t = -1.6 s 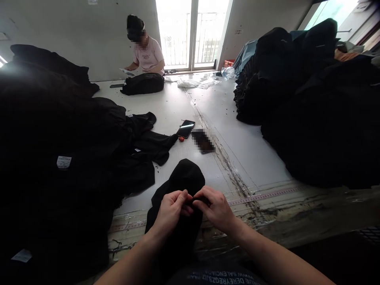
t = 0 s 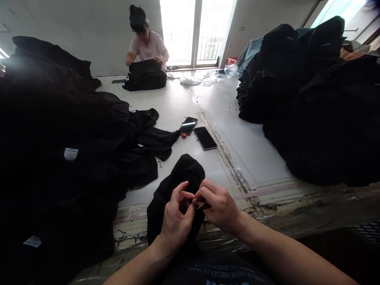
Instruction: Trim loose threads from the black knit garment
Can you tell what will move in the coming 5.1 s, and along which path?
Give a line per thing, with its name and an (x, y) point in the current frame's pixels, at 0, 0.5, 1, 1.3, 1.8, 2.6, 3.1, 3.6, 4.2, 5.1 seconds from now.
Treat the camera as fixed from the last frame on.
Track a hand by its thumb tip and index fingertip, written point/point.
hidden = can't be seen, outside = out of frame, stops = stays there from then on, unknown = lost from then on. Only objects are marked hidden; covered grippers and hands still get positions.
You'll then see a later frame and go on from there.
black knit garment: (176, 196) (176, 196) (175, 198) (175, 198) (176, 198) (184, 210) (176, 204) (174, 204) (173, 206) (177, 209)
black thread snips: (202, 204) (202, 204) (204, 196) (204, 197) (211, 200) (218, 175) (224, 182) (219, 189) (218, 189) (215, 191)
left hand: (192, 202)/(189, 182) (196, 202)/(192, 183) (195, 200)/(190, 184) (195, 201)/(192, 184) (195, 212)/(198, 192) (167, 188)/(169, 188) (202, 182)/(203, 192) (206, 186)/(205, 185) (207, 189)/(206, 188) (189, 190)/(192, 183)
right hand: (196, 199)/(196, 202) (199, 198)/(197, 202) (205, 201)/(203, 196) (205, 198)/(205, 200) (211, 201)/(211, 203) (207, 173)/(209, 176) (212, 180)/(214, 184) (215, 190)/(213, 184) (214, 188)/(211, 186) (210, 194)/(212, 196)

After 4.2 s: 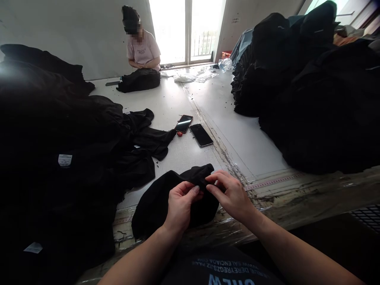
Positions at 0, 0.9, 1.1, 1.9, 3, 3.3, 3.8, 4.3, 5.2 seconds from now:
black knit garment: (173, 204) (177, 207) (180, 209) (188, 213) (181, 209) (191, 208) (199, 189) stops
black thread snips: (213, 185) (210, 188) (216, 183) (207, 185) (241, 180) hidden hidden hidden hidden
large black smartphone: (201, 135) (201, 135) (201, 135) (201, 135) (201, 135) (201, 135) (201, 134) (208, 128) (206, 129)
smartphone with orange-edged case: (183, 123) (183, 123) (183, 123) (183, 123) (183, 123) (183, 123) (183, 123) (189, 122) (191, 131)
left hand: (201, 186)/(201, 185) (184, 188)/(187, 182) (178, 184)/(180, 179) (189, 189)/(193, 189) unknown
right hand: (208, 185)/(206, 182) (205, 191)/(207, 192) (211, 184)/(209, 183) (203, 186)/(199, 185) (223, 185)/(234, 192) (220, 171)/(224, 175) (200, 145)/(208, 142) (206, 138)/(213, 139) (204, 140)/(211, 138)

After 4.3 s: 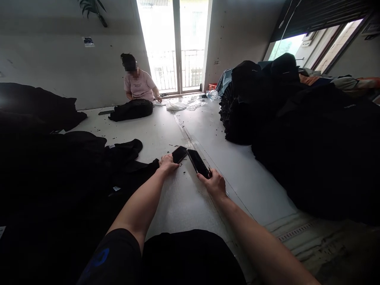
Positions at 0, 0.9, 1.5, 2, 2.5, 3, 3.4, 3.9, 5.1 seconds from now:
large black smartphone: (199, 164) (197, 164) (194, 165) (193, 163) (199, 160) (201, 160) (199, 161) (196, 167) (199, 173)
smartphone with orange-edged case: (179, 154) (182, 166) (182, 166) (184, 178) (190, 166) (187, 163) (176, 158) (175, 157) (182, 166)
small red-orange object: hidden hidden (168, 156) (180, 166) (193, 176) hidden hidden hidden hidden
left hand: (177, 161)/(174, 157) (172, 167)/(171, 163) (173, 157)/(172, 155) (186, 165)/(184, 162) (194, 173)/(194, 169) (199, 176)/(197, 168) (189, 163)/(181, 159) (186, 162)/(180, 158) (185, 180)/(190, 171)
right hand: (198, 175)/(206, 176) (196, 177)/(204, 174) (194, 180)/(203, 179) (194, 181)/(204, 180) (199, 176)/(208, 177) (200, 175)/(210, 177) (197, 178)/(207, 178) (195, 181)/(204, 179) (196, 192)/(206, 182)

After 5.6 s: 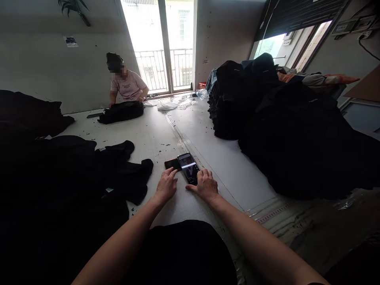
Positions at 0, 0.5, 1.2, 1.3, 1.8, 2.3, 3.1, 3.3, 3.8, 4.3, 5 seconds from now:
left hand: (175, 179)/(177, 171) (140, 222)/(142, 208) (147, 229)/(149, 214) (146, 230)/(149, 215) (146, 231)/(148, 217) (172, 193)/(175, 186) (187, 166)/(186, 164) (188, 167)/(187, 162) (186, 167)/(185, 162) (175, 173)/(176, 163) (144, 232)/(145, 214)
right hand: (187, 187)/(197, 176) (191, 187)/(200, 178) (191, 186)/(199, 183) (191, 187)/(200, 182) (191, 187)/(200, 181) (190, 185)/(198, 179) (193, 184)/(201, 181) (194, 184)/(201, 182) (192, 187)/(200, 183) (191, 188)/(198, 182) (194, 189)/(202, 183)

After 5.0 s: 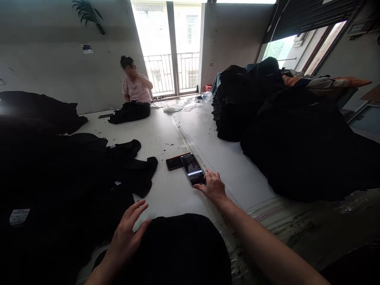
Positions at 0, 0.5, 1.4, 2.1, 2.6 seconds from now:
black knit garment: (178, 250) (169, 268) outside (188, 261) (183, 266)
black thread snips: hidden (209, 234) (251, 189) (205, 246) (170, 281)
left hand: (148, 219)/(149, 204) (122, 261)/(122, 249) (100, 253)/(104, 234) (141, 264)/(137, 270) (144, 282)/(149, 276)
right hand: (195, 185)/(203, 181) (207, 242)/(208, 238) (241, 197)/(250, 199) (200, 248)/(203, 245) outside/(161, 280)

